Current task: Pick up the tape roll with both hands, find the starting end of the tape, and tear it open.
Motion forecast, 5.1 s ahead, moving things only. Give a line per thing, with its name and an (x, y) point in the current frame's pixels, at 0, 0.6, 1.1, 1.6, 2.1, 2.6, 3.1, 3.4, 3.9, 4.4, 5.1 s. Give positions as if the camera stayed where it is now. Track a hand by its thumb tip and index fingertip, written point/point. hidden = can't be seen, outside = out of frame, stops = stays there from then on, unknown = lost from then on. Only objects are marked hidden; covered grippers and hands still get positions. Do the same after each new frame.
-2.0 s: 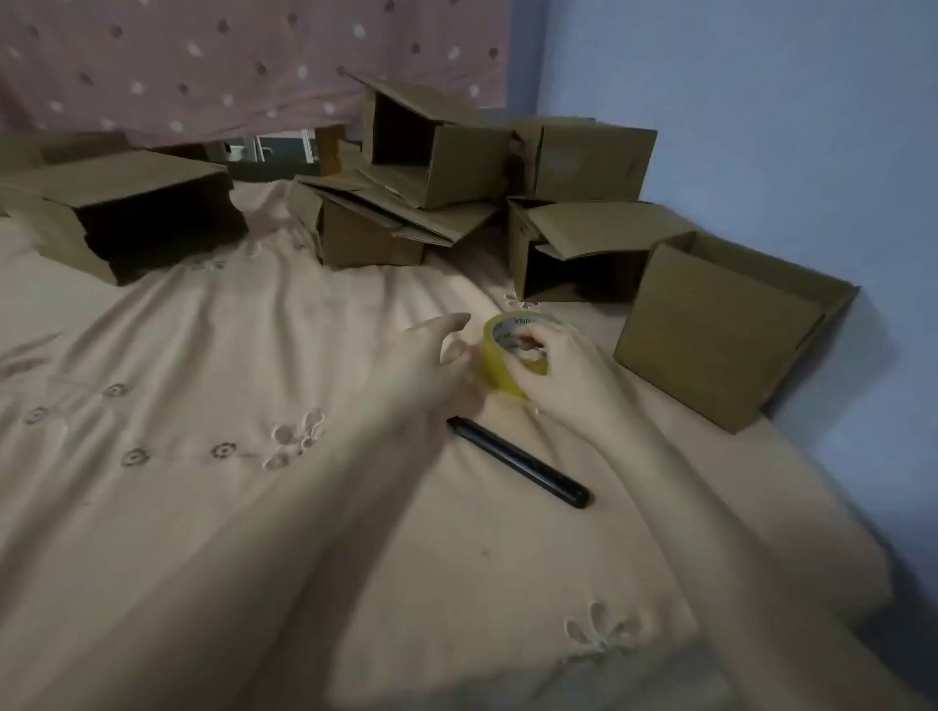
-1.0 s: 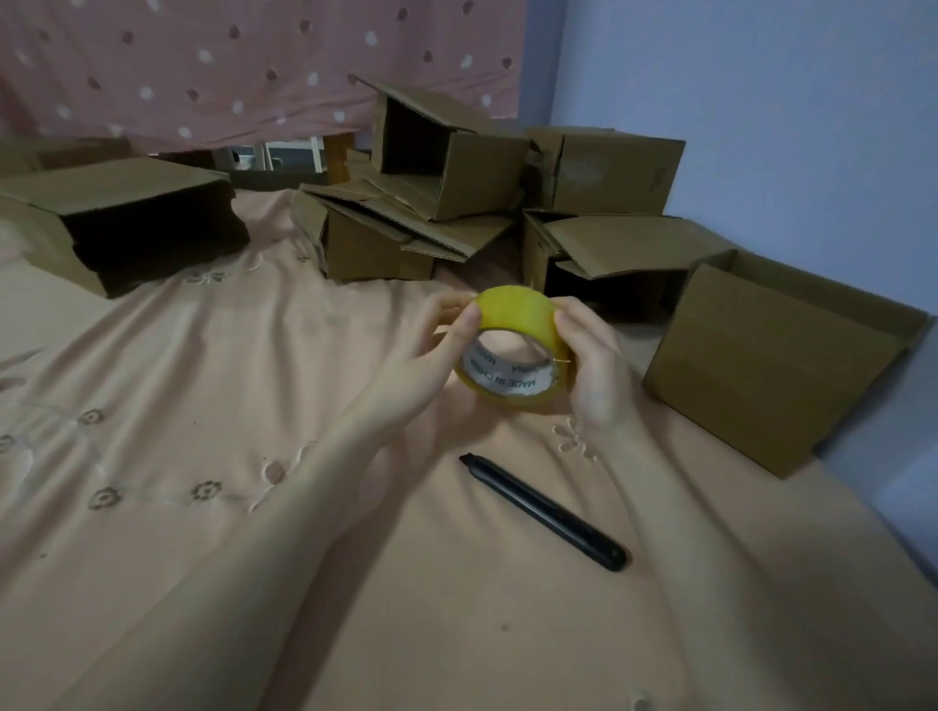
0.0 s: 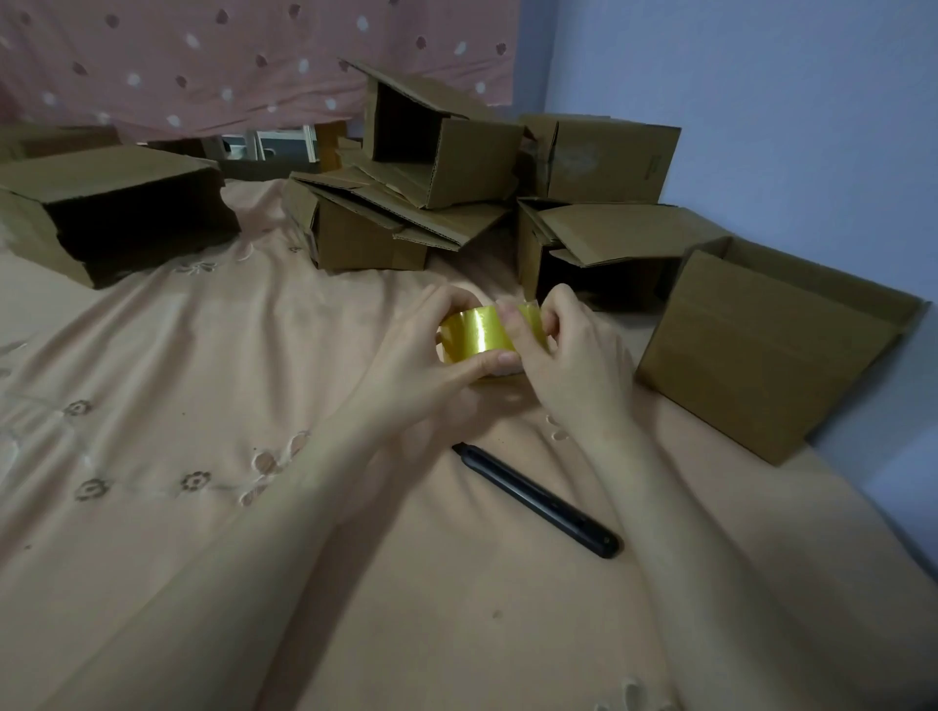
left hand: (515, 351)/(488, 315) (470, 282)/(462, 347) (455, 284)/(455, 353) (450, 285)/(450, 347) (457, 286)/(449, 350) (466, 290)/(455, 353) (468, 291)/(453, 355) (467, 291)/(453, 356) (454, 284)/(449, 347) (450, 282)/(444, 346) (468, 288)/(467, 338)
right hand: (503, 307)/(546, 336) (513, 301)/(522, 338) (510, 302)/(513, 343) (505, 304)/(515, 345) (497, 312)/(496, 312) (506, 314)/(506, 320) (512, 313)/(516, 317) (510, 311)/(511, 321) (504, 318)/(505, 328) (487, 320)/(479, 291) (496, 315)/(493, 320)

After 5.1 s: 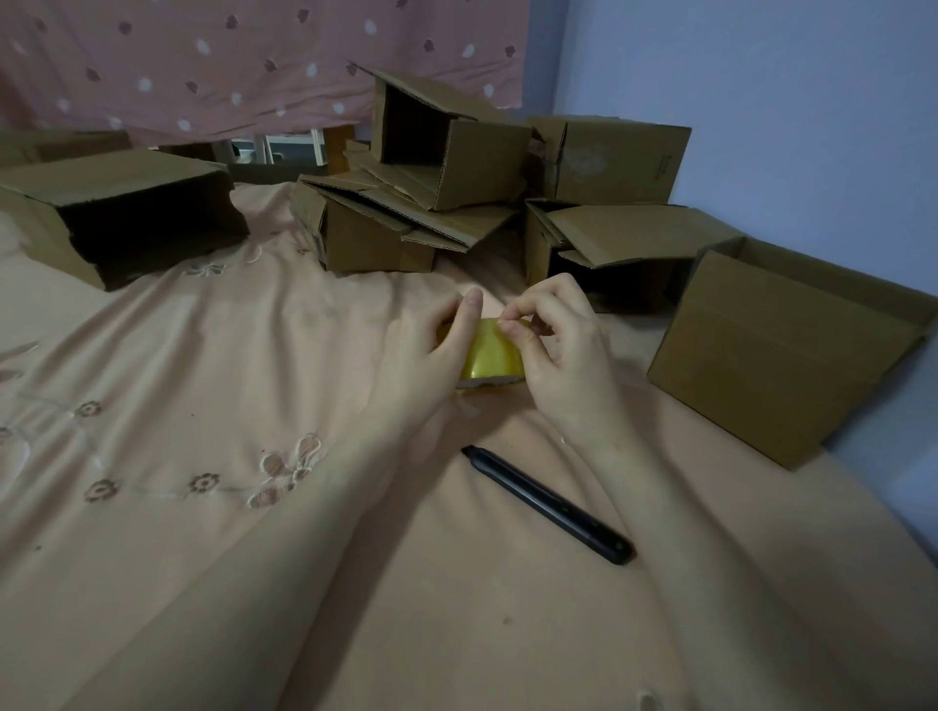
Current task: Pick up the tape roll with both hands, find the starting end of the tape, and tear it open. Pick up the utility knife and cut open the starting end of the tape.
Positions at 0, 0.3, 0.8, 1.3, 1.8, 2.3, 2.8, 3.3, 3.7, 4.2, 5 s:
yellow tape roll: (491, 353) (490, 351) (492, 351) (494, 344) (503, 344) (512, 326) (526, 320) (534, 329) (526, 350) (532, 349) (528, 359)
small piece of clear tape: hidden hidden hidden hidden hidden hidden (480, 303) (478, 320) (456, 352) (461, 357) (462, 368)
left hand: (477, 290)/(475, 340) (468, 287)/(464, 340) (479, 290)/(473, 304) (499, 311)/(501, 311) (468, 297)/(480, 292) (463, 291)/(467, 300) (472, 298)/(476, 315) (458, 306)/(463, 323) (436, 325)/(442, 337) (433, 346)/(438, 357) (465, 395)/(444, 371)
right hand: (505, 316)/(501, 322) (500, 325)/(490, 329) (504, 318)/(500, 320) (516, 324)/(527, 275) (485, 326)/(490, 328) (494, 313)/(508, 332) (496, 320)/(518, 323) (498, 326)/(520, 311) (505, 347)/(514, 359) (494, 345)/(502, 354) (514, 378)/(506, 366)

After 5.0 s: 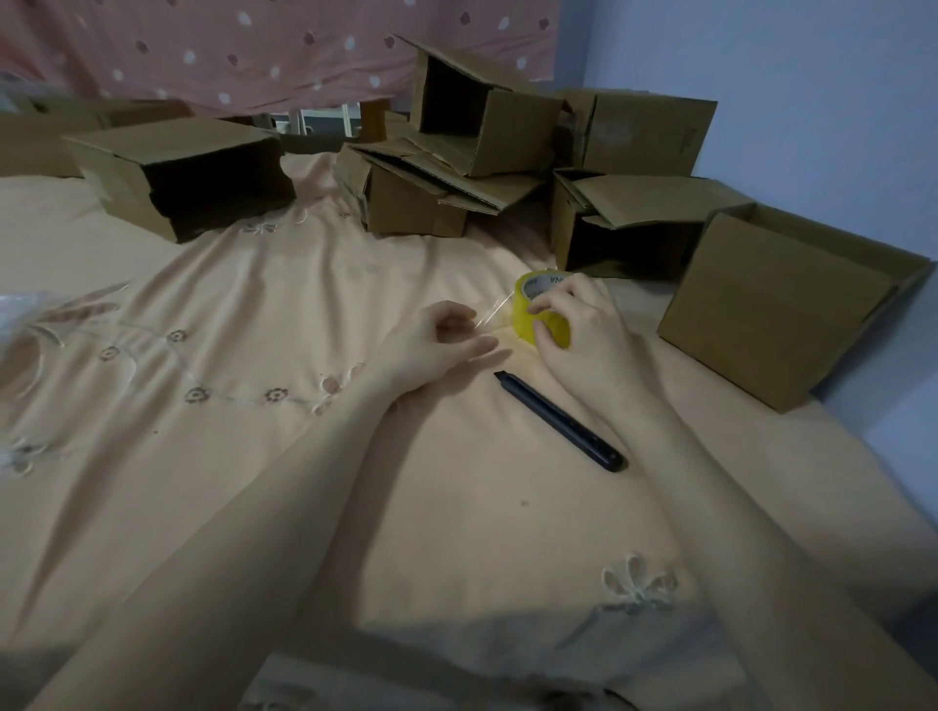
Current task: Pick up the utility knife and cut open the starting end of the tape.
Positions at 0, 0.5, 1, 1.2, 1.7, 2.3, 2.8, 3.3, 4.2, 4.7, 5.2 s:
black utility knife: (560, 421) (557, 421) (556, 341) (545, 315) (549, 309) (548, 315) (544, 323) (541, 329) (537, 339) (536, 343) (536, 347)
left hand: (493, 339)/(475, 320) (500, 349)/(472, 317) (488, 323)/(464, 311) (487, 310)/(461, 305) (479, 301)/(468, 313) (476, 296)/(484, 305) (482, 298)/(489, 291) (482, 293)/(488, 305) (482, 295)/(488, 306) (458, 303)/(481, 305) (447, 310)/(477, 301)
right hand: (538, 324)/(531, 313) (499, 391)/(528, 382) (551, 305)/(545, 322) (554, 285)/(540, 325) (543, 308)/(528, 299) (542, 310)/(536, 297) (536, 317)/(531, 284) (535, 324)/(527, 293) (529, 331)/(518, 301) (526, 337)/(513, 313) (525, 341)/(513, 316)

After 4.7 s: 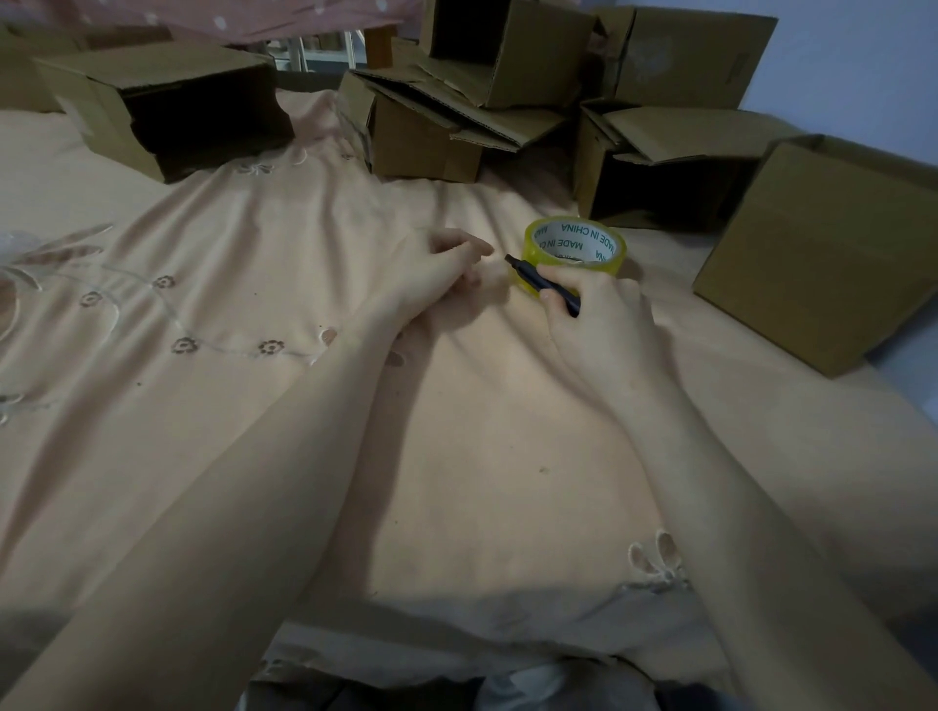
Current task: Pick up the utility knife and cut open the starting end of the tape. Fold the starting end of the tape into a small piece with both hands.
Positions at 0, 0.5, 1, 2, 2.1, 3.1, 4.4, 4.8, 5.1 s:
black utility knife: (558, 295) (559, 299) (558, 304) (570, 267) (564, 269) (517, 321) (525, 323) stops
small piece of clear tape: (494, 270) (490, 268) (482, 263) (503, 243) (503, 241) (499, 221) (512, 200) stops
left hand: (471, 251)/(496, 253) (459, 259)/(492, 249) (445, 254)/(479, 237) (477, 242)/(500, 215) (477, 240)/(502, 211) (483, 226)/(499, 187) (496, 197)/(502, 192) (500, 207)/(505, 194) (503, 204)/(507, 196)
right hand: (548, 287)/(533, 261) (546, 293)/(533, 265) (544, 298)/(531, 273) (564, 270)/(551, 241) (559, 275)/(546, 239) (512, 308)/(507, 293) (533, 214)/(527, 203) (517, 218)/(519, 180) (529, 204)/(528, 209)

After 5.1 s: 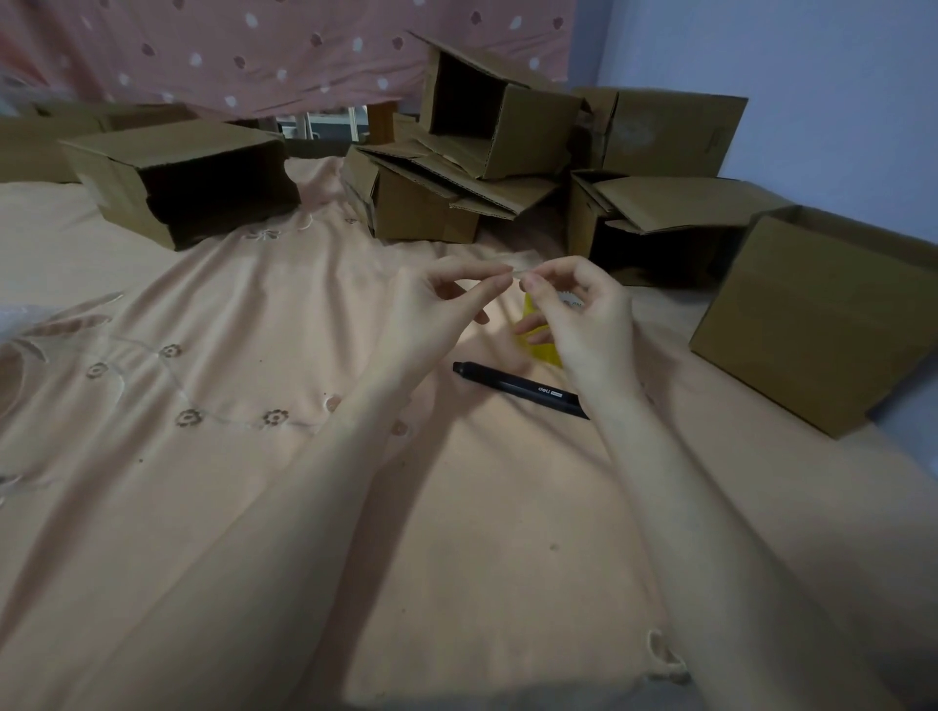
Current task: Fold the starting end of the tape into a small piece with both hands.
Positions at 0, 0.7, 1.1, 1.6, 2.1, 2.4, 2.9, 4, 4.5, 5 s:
small piece of clear tape: (517, 276) (519, 265) (516, 270) (502, 258) (504, 274) (505, 286) (520, 274) (531, 270) (528, 271) (519, 272)
left hand: (504, 275)/(507, 267) (509, 273)/(492, 253) (510, 279)/(473, 248) (484, 278)/(458, 234) (497, 277)/(470, 231) (496, 274)/(487, 237) (513, 285)/(511, 249) (524, 302)/(529, 278) (514, 284)/(518, 273) (513, 282)/(510, 256)
right hand: (529, 275)/(528, 280) (529, 279)/(527, 278) (521, 286)/(549, 255) (530, 295)/(527, 253) (521, 303)/(506, 277) (509, 289)/(506, 284) (522, 283)/(554, 253) (531, 286)/(538, 285) (551, 278)/(532, 255) (527, 283)/(529, 279)

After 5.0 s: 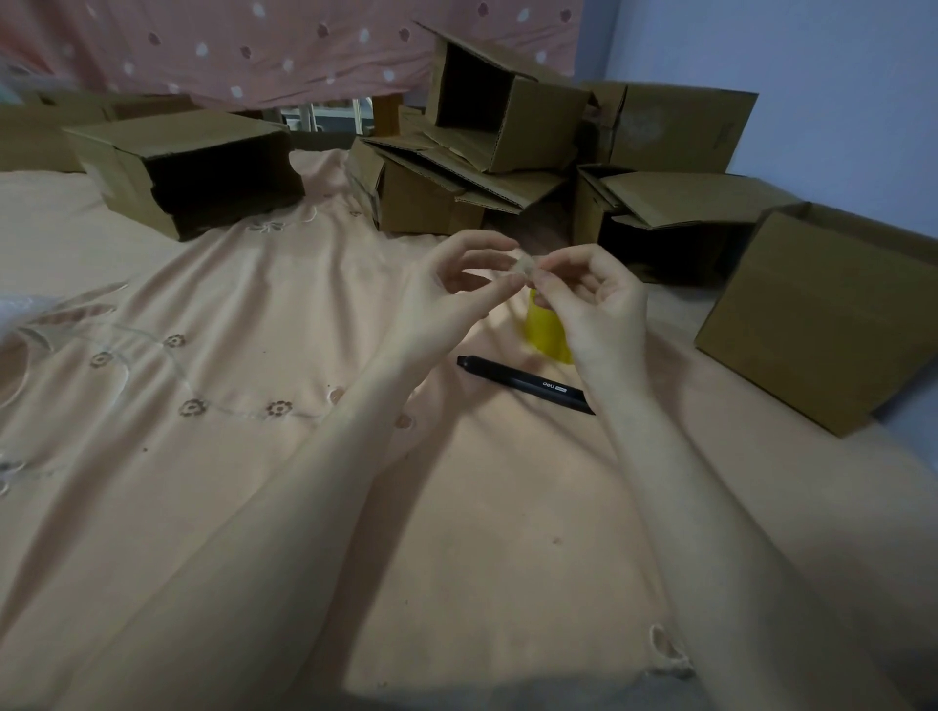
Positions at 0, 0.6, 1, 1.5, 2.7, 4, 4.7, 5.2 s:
small piece of clear tape: (525, 265) (522, 257) (529, 264) (536, 266) (535, 265) (529, 283) (554, 270) (579, 270)
left hand: (519, 275)/(517, 249) (518, 272)/(520, 262) (521, 268)/(521, 268) (520, 271)/(524, 259) (526, 286)/(528, 266) (528, 280)/(514, 254) (518, 254)/(532, 249) (575, 265)/(582, 265)
right hand: (533, 276)/(535, 273) (528, 277)/(535, 261) (536, 268)/(538, 268) (531, 275)/(567, 257) (545, 272)/(539, 258) (535, 276)/(528, 278) (569, 259)/(549, 267) (580, 269)/(580, 268)

